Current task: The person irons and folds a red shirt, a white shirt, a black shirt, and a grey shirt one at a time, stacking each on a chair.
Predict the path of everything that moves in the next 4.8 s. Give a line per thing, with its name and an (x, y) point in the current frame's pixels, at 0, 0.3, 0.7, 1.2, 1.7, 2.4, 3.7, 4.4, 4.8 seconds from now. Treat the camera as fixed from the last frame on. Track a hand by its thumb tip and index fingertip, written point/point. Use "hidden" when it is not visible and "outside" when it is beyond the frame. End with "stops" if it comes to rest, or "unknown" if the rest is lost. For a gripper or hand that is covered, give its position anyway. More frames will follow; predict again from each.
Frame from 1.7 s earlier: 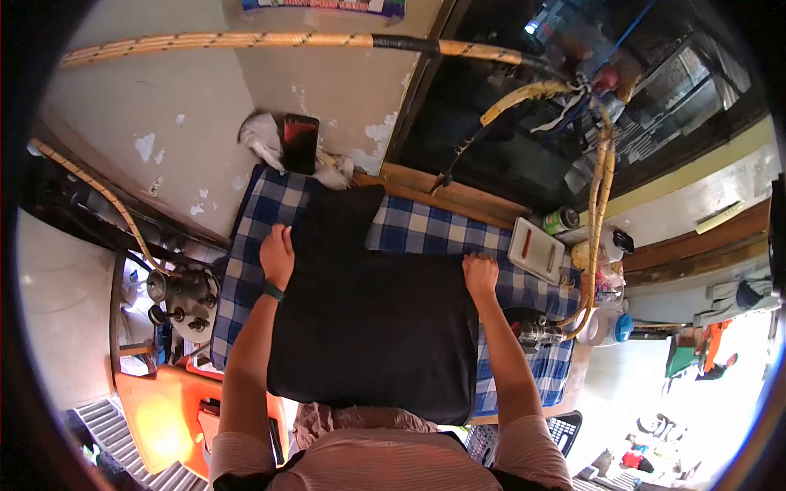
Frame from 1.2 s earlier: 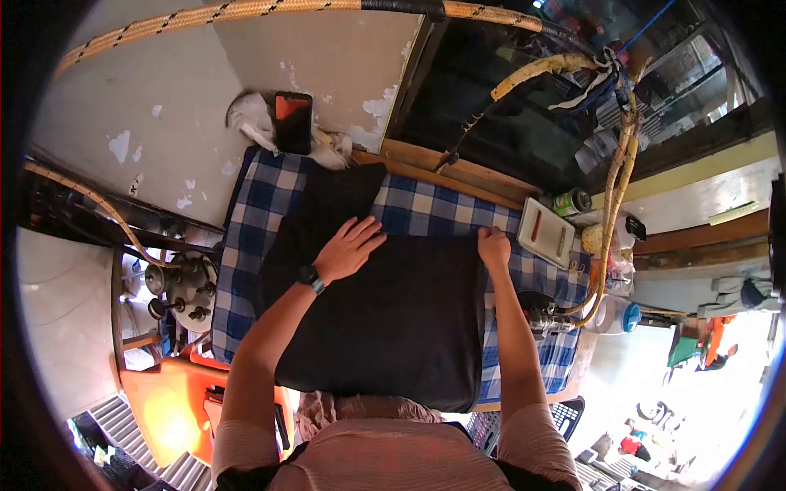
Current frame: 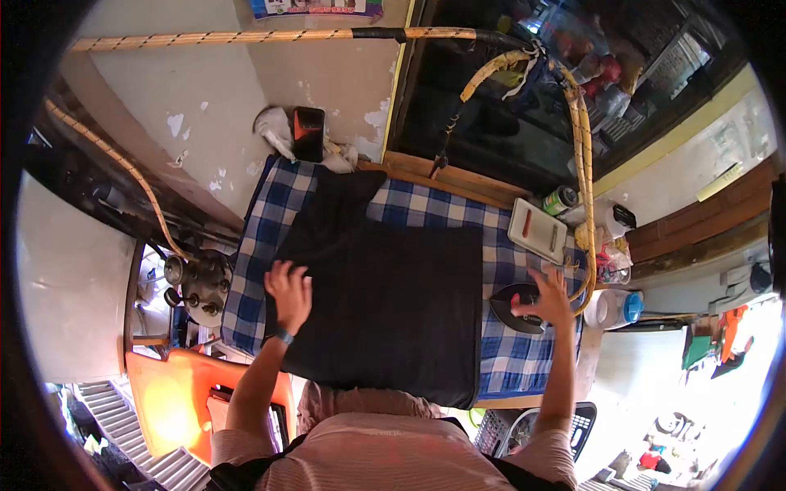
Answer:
black T-shirt with colorful print: (378, 298) (378, 298) (378, 298) (378, 298) (378, 298) (378, 298) (371, 285) (370, 297) (364, 291)
steam iron with hose: (521, 307) (521, 305) (489, 274) (365, 261) (298, 280) (497, 304) (528, 310) stops
left hand: (308, 275)/(303, 263) (266, 265)/(256, 259) (294, 228)/(285, 225) (287, 214)/(282, 214) (254, 317)/(244, 306) (280, 371)/(293, 362) (276, 311)/(266, 314) (273, 336)/(267, 332) (365, 317)/(368, 308)
right hand: (514, 300)/(533, 268) (523, 306)/(532, 287) (492, 260)/(502, 268) (359, 253)/(371, 242) (282, 276)/(293, 259) (502, 292)/(509, 298) (478, 323)/(482, 327) (477, 337)/(476, 320) (473, 310)/(483, 311)

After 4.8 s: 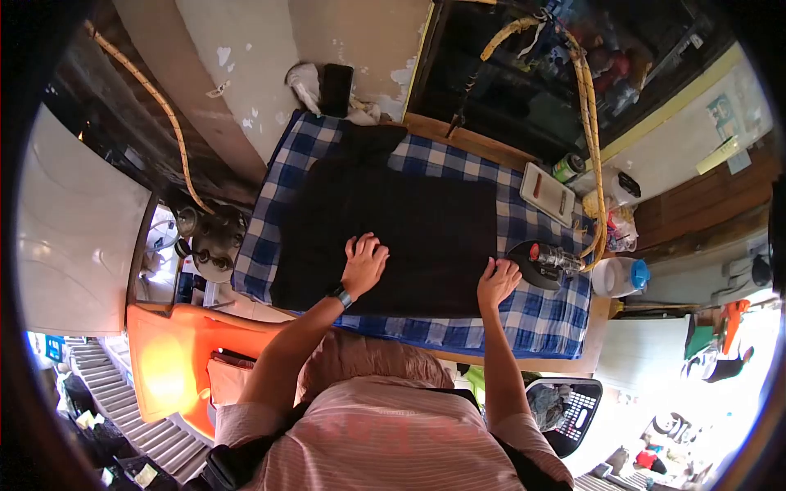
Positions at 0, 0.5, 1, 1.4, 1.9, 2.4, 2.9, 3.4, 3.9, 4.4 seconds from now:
black T-shirt with colorful print: (387, 236) (387, 236) (371, 234) (383, 236) (383, 236) (383, 236) (374, 245) (366, 233) (384, 240) (384, 240)
steam iron with hose: (540, 263) (540, 263) (540, 263) (540, 263) (540, 263) (538, 264) (499, 260) (319, 267) (481, 281) (534, 253)
left hand: (384, 257)/(387, 246) (294, 274)/(284, 255) (277, 283)/(277, 273) (290, 212)/(315, 222) (307, 222)/(301, 215) (382, 287)/(378, 264) (275, 299)/(268, 296) (270, 303)/(270, 305) (259, 276)/(256, 277) (301, 179)/(298, 179)
right hand: (488, 257)/(498, 258) (347, 244)/(350, 233) (371, 194)/(374, 202) (351, 276)/(330, 267) (444, 281)/(450, 261) (544, 263)/(545, 239) (486, 237)/(496, 241) (292, 267)/(315, 260) (478, 258)/(488, 276) (520, 205)/(534, 178)

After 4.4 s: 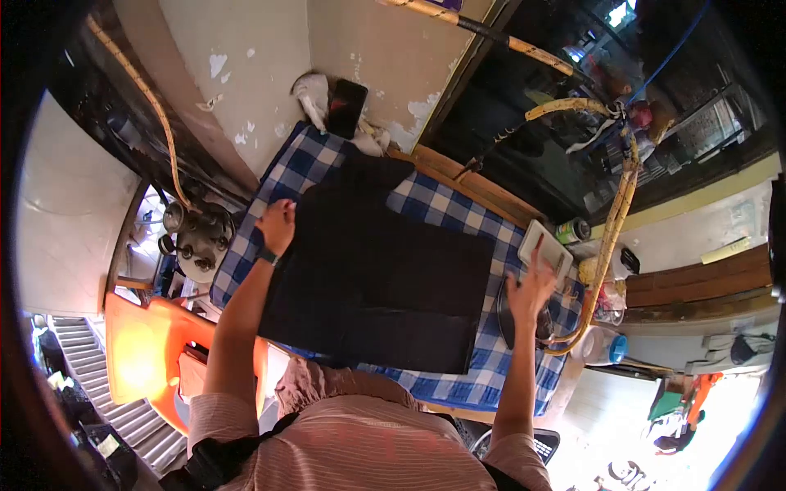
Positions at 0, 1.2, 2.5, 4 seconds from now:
black T-shirt with colorful print: (375, 282) (368, 309) (359, 316) (357, 308)
left hand: (292, 204)/(290, 202) (290, 295)/(281, 286) (277, 304)/(272, 301) (283, 300)/(288, 312)
right hand: (516, 275)/(537, 252) (477, 333)/(476, 322) (327, 373)/(322, 366) (341, 286)/(352, 278)

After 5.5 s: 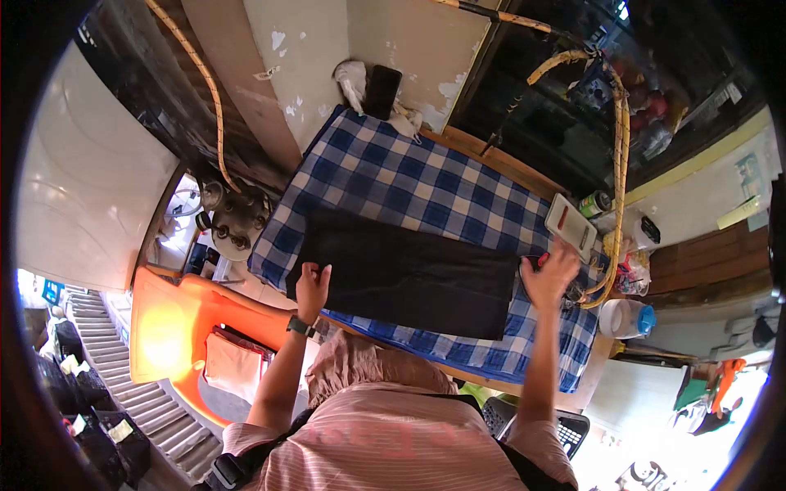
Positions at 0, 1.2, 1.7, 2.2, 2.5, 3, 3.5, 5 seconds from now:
black T-shirt with colorful print: (405, 276) (405, 276) (405, 276) (402, 275) (381, 268) (347, 262) (364, 261) (434, 319)
steam iron with hose: (550, 275) (349, 256) (530, 283) (540, 290) (540, 290) (540, 290) (540, 290) (411, 279)
left hand: (327, 263)/(318, 268) (317, 198)/(310, 202) (333, 214)/(322, 196) (410, 288)/(410, 273) (416, 295)/(418, 264) (304, 225)/(324, 226) (361, 261)/(349, 228) (383, 340)/(374, 347)
right hand: (532, 254)/(553, 239) (341, 249)/(358, 239) (540, 266)/(545, 275) (495, 287)/(506, 292) (476, 259)/(489, 247) (404, 254)/(415, 248) (380, 259)/(390, 255) (410, 280)/(416, 261)

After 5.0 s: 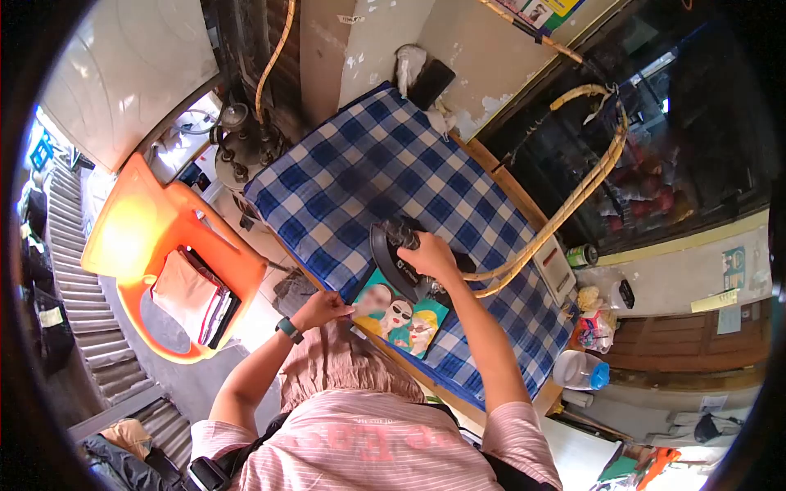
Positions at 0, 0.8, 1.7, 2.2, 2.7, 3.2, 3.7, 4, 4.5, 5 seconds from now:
black T-shirt with colorful print: (411, 298) (411, 289) (174, 293) (183, 281) stops
steam iron with hose: (400, 255) (513, 315) stops
grey shirt with line print: (457, 459) (457, 459) (457, 459) (457, 459) (457, 459) (457, 459) (456, 454) (454, 470) outside outside
left hand: (352, 305)/(340, 311) (364, 296)/(360, 293) (162, 328)/(153, 312) (211, 356)/(213, 352) (237, 329)/(236, 334) (384, 401)/(387, 396) (338, 403)/(339, 395) (314, 411)/(317, 403) (310, 444)/(318, 433) (470, 481)/(481, 477)
right hand: (403, 251)/(413, 238) (445, 323)/(459, 323) (165, 271)/(169, 268) (300, 352)/(304, 350) (369, 405)/(373, 402) (440, 461)/(445, 460) (460, 460)/(457, 460) (471, 479)/(478, 481) outside outside/(484, 487)

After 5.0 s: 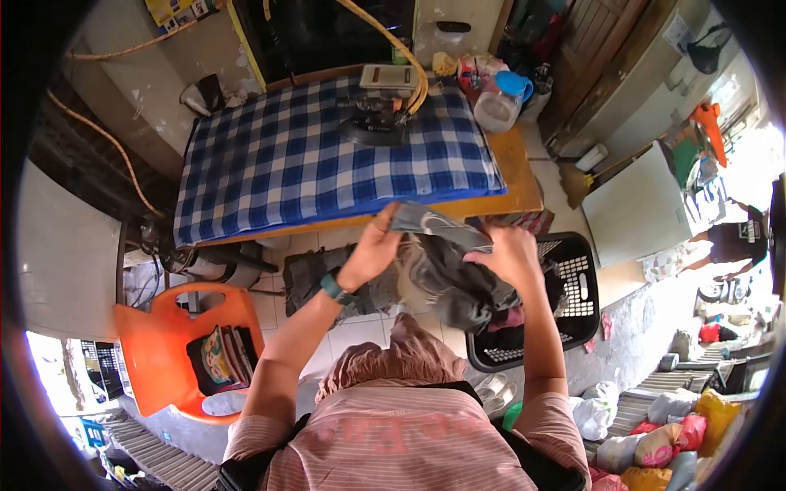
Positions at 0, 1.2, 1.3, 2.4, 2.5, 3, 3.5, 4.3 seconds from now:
grey shirt with line print: (452, 264) (241, 140) (241, 140) (256, 98) (255, 89) (253, 68) (173, 37) (254, 152)
left hand: (407, 217)/(416, 205) (209, 102)/(209, 101) (216, 118)/(216, 118) (187, 97)/(197, 89) (192, 79)/(201, 71) (180, 28)/(188, 22) (126, 70)/(138, 62) (197, 199)/(202, 212)
right hand: (471, 254)/(481, 232) (336, 101)/(337, 79) (341, 103)/(340, 84) (423, 71)/(427, 62) (452, 62)/(456, 54) (500, 69)/(505, 64) (561, 79)/(602, 49) (265, 166)/(263, 159)

